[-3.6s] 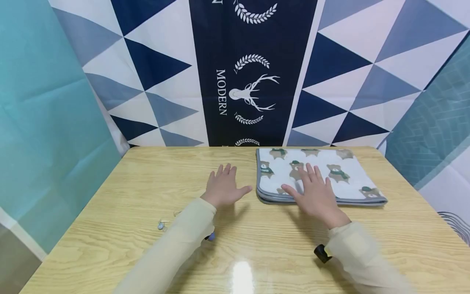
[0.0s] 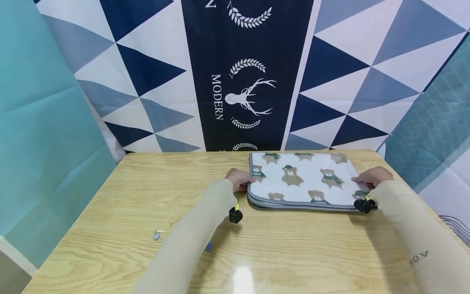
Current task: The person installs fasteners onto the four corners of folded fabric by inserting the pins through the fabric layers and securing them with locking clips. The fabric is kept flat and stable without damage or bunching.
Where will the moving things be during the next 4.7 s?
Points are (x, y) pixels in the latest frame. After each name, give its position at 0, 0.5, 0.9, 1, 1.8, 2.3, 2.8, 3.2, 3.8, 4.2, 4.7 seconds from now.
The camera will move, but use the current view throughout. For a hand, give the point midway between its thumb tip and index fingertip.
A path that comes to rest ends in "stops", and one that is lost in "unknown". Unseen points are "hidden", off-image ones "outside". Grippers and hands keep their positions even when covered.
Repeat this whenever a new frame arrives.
folded bear-print fabric: (304, 180) (294, 180) (285, 182) (282, 182) (269, 183) (262, 182) (253, 182) (249, 182) (245, 182) stops
left hand: (261, 180) (252, 179) (242, 180) (239, 181) (227, 181) (219, 182) (210, 182) (205, 182) (202, 183) (201, 183) (188, 188)
right hand: (368, 181) (357, 180) (347, 181) unknown

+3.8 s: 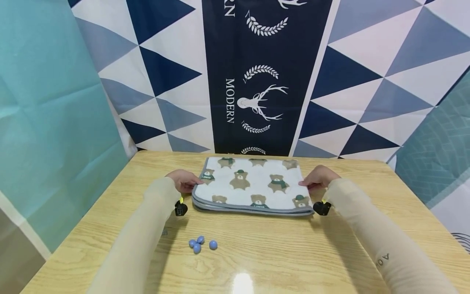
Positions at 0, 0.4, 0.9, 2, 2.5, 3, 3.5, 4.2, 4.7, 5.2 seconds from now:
thin metal fastener pin: hidden hidden hidden hidden hidden hidden (198, 197) (208, 179) (208, 175) hidden
left hand: (210, 183) (210, 183) (197, 187) (186, 219) (186, 220) (193, 219) (205, 198) (214, 180) (214, 174) (213, 167)
right hand: (309, 186) (308, 186) (302, 171) (215, 198) (214, 202) (215, 200) (217, 180) (224, 169) (219, 172) (219, 173)

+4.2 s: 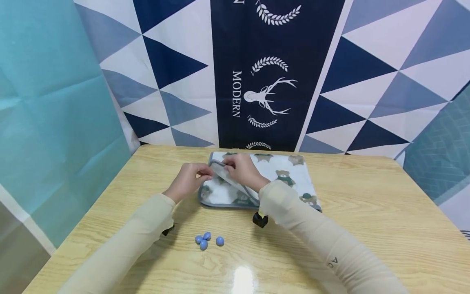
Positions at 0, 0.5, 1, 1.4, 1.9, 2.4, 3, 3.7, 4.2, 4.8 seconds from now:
round blue locking clip: (220, 241) (220, 241) (220, 241) (220, 241) (220, 241) (220, 241) (219, 241) (224, 234) (226, 186) (228, 160)
left hand: (220, 177) (220, 171) (219, 164) (221, 171) stops
right hand: (230, 166) (225, 168) (225, 170) (225, 172) (225, 193) (226, 247) (230, 242) (232, 234) (233, 188) (235, 160)

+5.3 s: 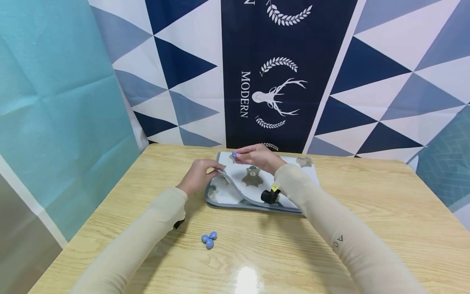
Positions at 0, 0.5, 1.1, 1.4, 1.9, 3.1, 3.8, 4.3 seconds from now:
round blue locking clip: (235, 154) (232, 159) (230, 163) (230, 163) (231, 163) (229, 165) (226, 167) hidden
right hand: (243, 155) (241, 158) (239, 162) (239, 162) (239, 162) (237, 165) (235, 176) (245, 161)

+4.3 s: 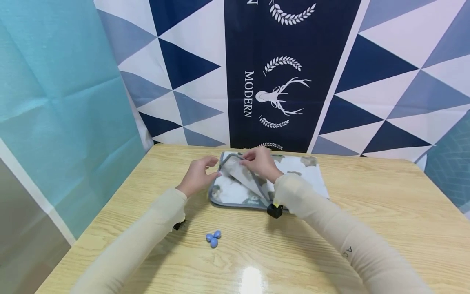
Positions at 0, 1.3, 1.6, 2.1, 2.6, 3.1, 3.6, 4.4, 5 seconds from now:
thin metal fastener pin: hidden hidden hidden hidden hidden hidden (202, 211) (210, 190) (216, 185)
left hand: (227, 167) (203, 197) (198, 210) (194, 227) (192, 226) (199, 225) (214, 213) (217, 192) (222, 185)
right hand: (249, 160) (283, 154) (266, 160) (240, 188) (228, 202) (228, 204) (230, 201) (233, 187) (239, 175)

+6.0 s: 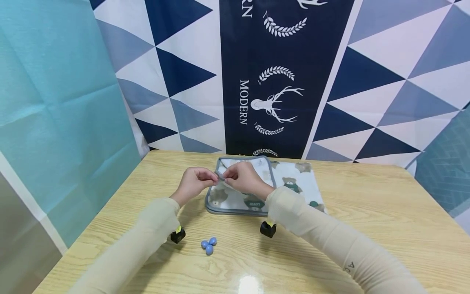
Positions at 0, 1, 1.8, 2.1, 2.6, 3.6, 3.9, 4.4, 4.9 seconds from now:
round blue locking clip: (213, 241) (213, 241) (213, 241) (213, 241) (213, 241) (213, 243) (217, 219) (228, 175) (229, 172)
right hand: (231, 179) (229, 185) (231, 189) (225, 206) (219, 242) (219, 243) (224, 219) (236, 175) (237, 172)

